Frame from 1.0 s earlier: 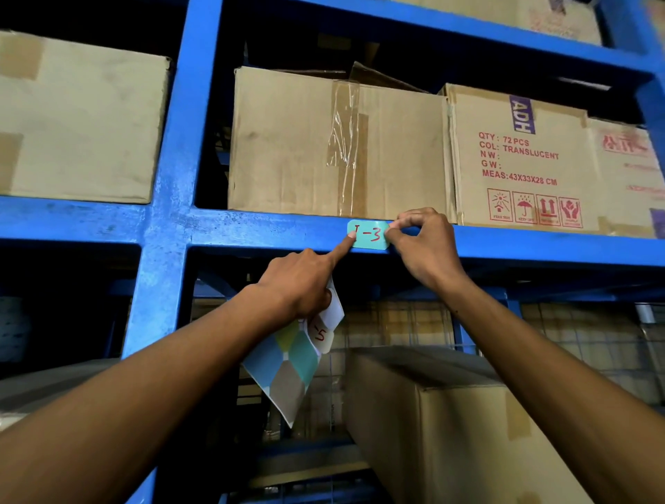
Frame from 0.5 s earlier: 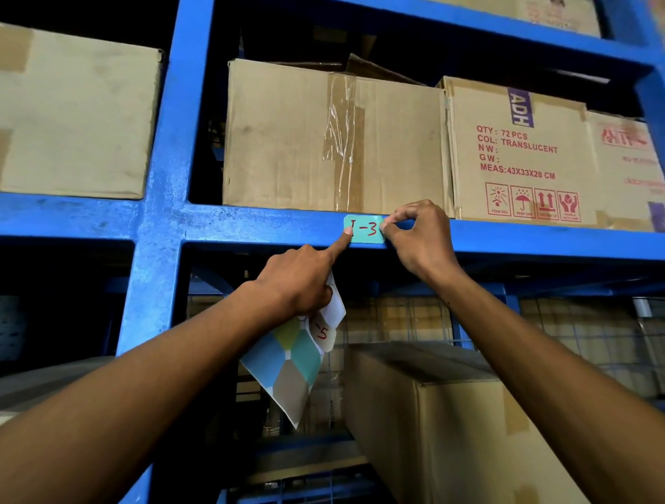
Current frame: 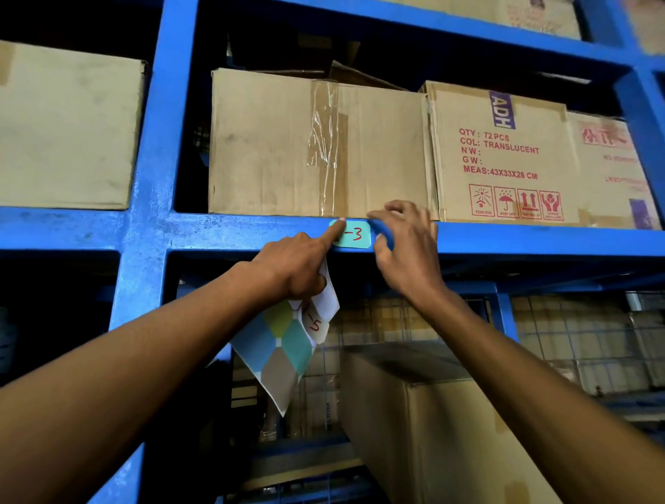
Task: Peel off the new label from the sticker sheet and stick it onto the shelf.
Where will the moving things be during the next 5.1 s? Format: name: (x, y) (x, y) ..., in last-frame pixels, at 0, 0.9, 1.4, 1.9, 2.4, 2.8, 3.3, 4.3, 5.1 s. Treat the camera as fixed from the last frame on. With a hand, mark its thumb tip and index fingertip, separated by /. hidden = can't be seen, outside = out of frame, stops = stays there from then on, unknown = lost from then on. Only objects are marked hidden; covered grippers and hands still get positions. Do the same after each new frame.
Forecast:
multicolored sticker sheet: (285, 330) (293, 369) (349, 422) outside outside outside outside hidden outside
brown label marked I-5: (314, 323) (325, 355) (367, 385) outside outside outside outside outside outside
left hand: (319, 270)/(342, 211) (296, 321)/(305, 242) (316, 368)/(295, 288) outside/(336, 467) outside outside outside outside outside
right hand: (381, 234)/(371, 210) (376, 288)/(370, 252) (387, 375)/(384, 364) outside outside outside outside outside outside

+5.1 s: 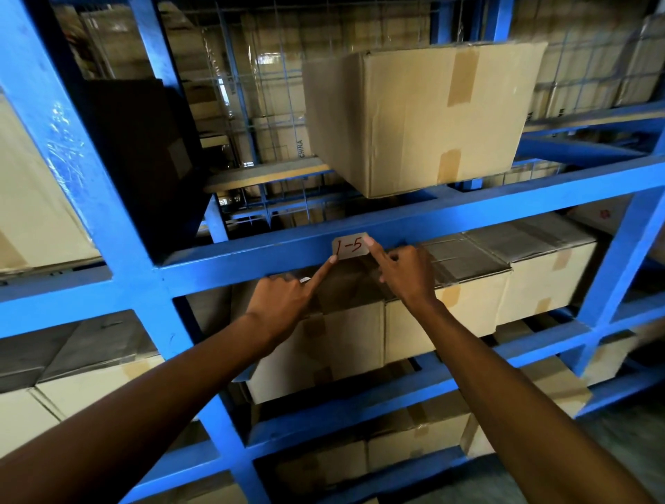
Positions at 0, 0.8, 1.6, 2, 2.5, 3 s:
multicolored sticker sheet: (260, 351) (251, 357) (302, 329) (293, 414) hidden hidden
left hand: (303, 290)/(336, 246) (291, 287)/(324, 244) (292, 288)/(283, 219) (262, 375)/(249, 276) unknown
right hand: (370, 240)/(383, 273) (363, 243)/(358, 277) (364, 292)/(354, 305) (366, 446)/(341, 449) unknown

